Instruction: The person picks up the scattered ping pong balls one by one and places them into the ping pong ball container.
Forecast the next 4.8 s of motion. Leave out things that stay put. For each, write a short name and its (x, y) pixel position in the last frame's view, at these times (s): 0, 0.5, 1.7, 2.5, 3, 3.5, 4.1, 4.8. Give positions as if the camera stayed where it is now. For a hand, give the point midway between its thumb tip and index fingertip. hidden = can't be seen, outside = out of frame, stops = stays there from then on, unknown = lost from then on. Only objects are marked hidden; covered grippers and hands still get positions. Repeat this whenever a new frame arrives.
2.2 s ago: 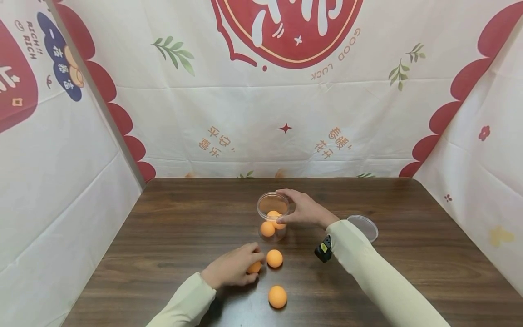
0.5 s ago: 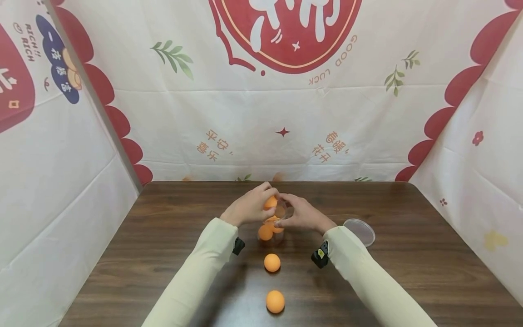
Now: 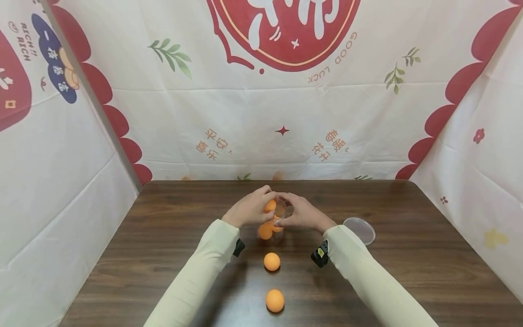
orange ping pong ball: (270, 206) (271, 205) (263, 215) stops
orange ping pong ball: (275, 301) (275, 301) (275, 301) (275, 301) (275, 301) (277, 306) (276, 296) (276, 284)
left hand: (284, 207) (284, 207) (282, 208) (291, 246) (297, 293) (298, 316) (291, 320) (286, 286)

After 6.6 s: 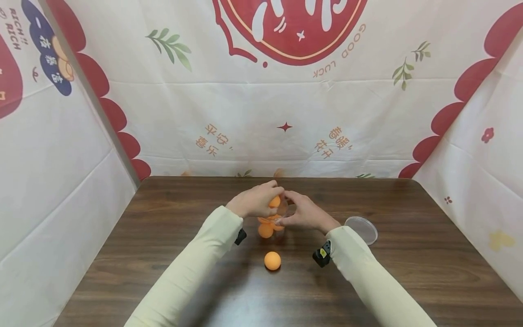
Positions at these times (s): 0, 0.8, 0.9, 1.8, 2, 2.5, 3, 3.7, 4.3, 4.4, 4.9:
orange ping pong ball: (274, 201) (273, 205) (272, 218) stops
left hand: (289, 204) (288, 207) (289, 208) (289, 209) (284, 205) (264, 206) (262, 223) (283, 259) (288, 274) (287, 274) (280, 265)

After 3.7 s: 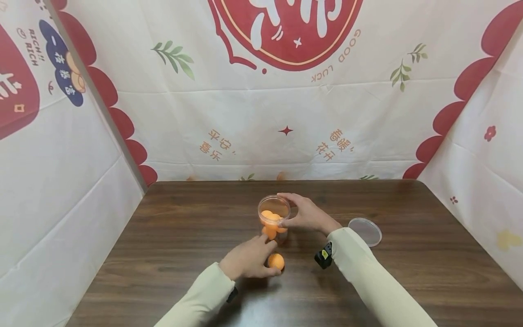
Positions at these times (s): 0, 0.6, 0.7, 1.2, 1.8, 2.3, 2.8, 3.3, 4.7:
orange ping pong ball: (276, 263) (275, 262) (275, 262) (274, 262) (254, 236) (251, 209) (275, 201) (278, 203) (278, 211)
left hand: (286, 260) (292, 276) (290, 275) (283, 266) (267, 238) (263, 210) (287, 204) (291, 206) (280, 207)

